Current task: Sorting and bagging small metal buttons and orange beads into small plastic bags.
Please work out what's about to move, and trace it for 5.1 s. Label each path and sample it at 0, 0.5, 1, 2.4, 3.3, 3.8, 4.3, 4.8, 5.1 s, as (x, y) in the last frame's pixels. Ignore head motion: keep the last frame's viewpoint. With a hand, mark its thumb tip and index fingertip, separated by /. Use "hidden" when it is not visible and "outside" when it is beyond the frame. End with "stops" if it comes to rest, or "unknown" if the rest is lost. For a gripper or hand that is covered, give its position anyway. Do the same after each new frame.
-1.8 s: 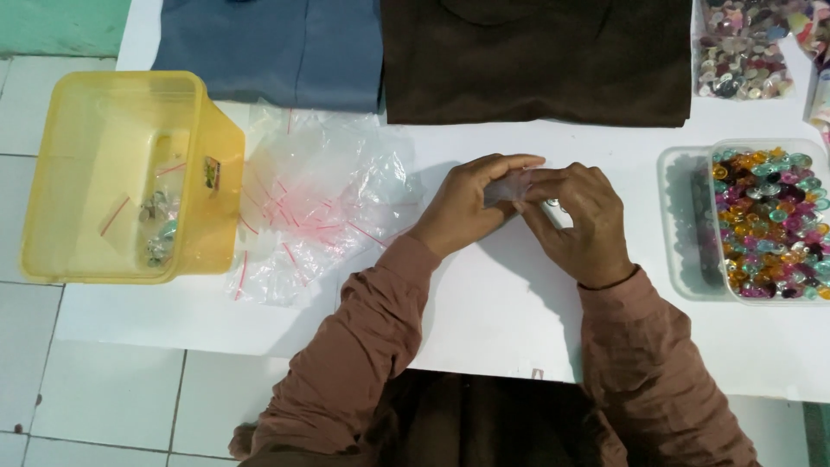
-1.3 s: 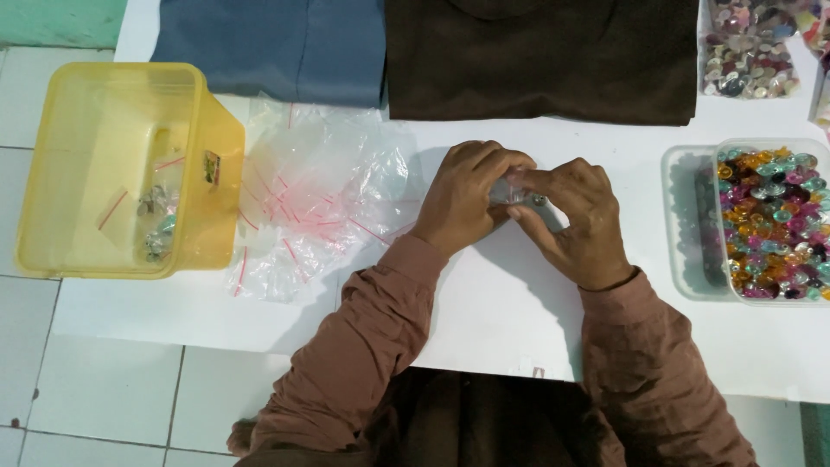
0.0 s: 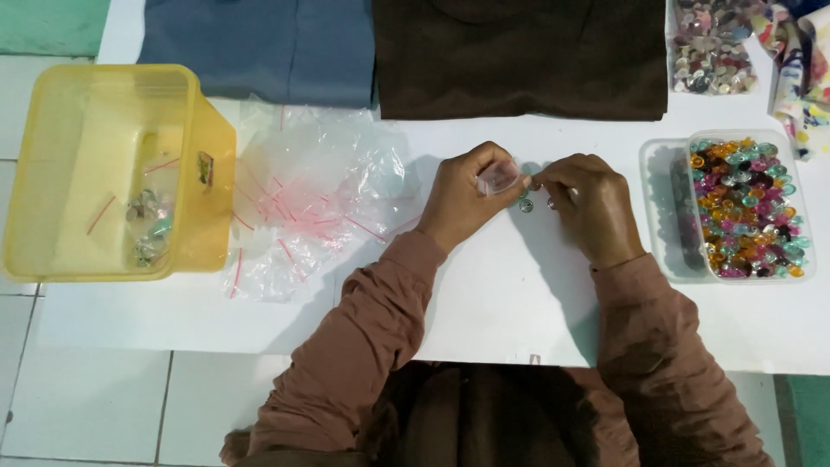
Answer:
small silver metal button: hidden hidden hidden hidden hidden (533, 191) (525, 181) (517, 170) hidden
right hand: (546, 182)/(540, 182) (511, 174)/(500, 167) (529, 207)/(514, 193) (537, 181)/(528, 171) (537, 186)/(529, 190) (544, 157)/(540, 153) (539, 192)/(530, 192) (521, 166)/(517, 159) (558, 203)/(549, 196)

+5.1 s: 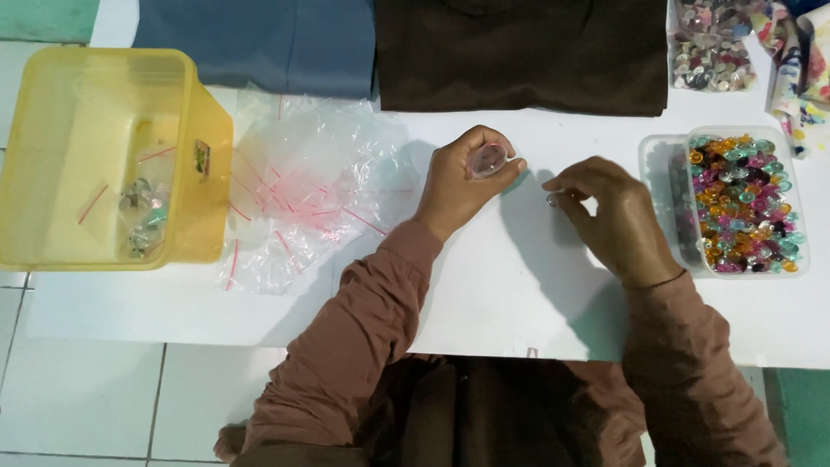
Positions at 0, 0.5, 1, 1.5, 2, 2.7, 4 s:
small clear zip bag with red seal: (488, 160) (497, 167) (518, 147) (521, 138) (509, 168) (515, 173) (536, 142)
small silver metal button: (551, 200) (536, 175) hidden hidden hidden hidden hidden
left hand: (523, 164)/(512, 156) (526, 177)/(512, 168) (508, 140)/(520, 146) (525, 160)/(514, 139) (515, 150)/(511, 145) (525, 155)/(520, 150) (490, 122)/(529, 142)
right hand: (560, 195)/(552, 188) (544, 172)/(540, 168) (535, 144)/(537, 124) (519, 168)/(527, 156) (524, 160)/(529, 151) (531, 152)/(534, 152) (548, 141)/(550, 136)

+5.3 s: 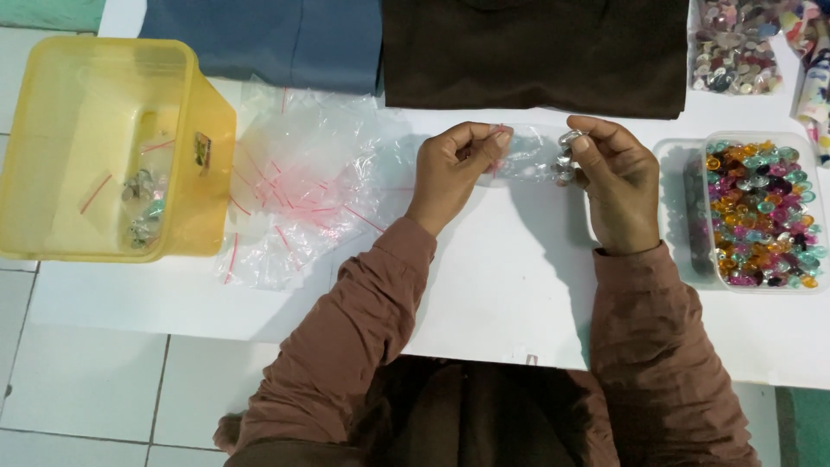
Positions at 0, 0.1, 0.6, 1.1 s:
small clear zip bag with red seal: (533, 154) (534, 154) (521, 178) (544, 164)
left hand: (509, 136)/(508, 134) (508, 136)/(507, 134) (521, 153)/(515, 125) (529, 159)/(530, 156)
right hand: (573, 140)/(571, 124) (575, 139)/(576, 123) (525, 171)/(528, 151) (561, 146)/(556, 143)

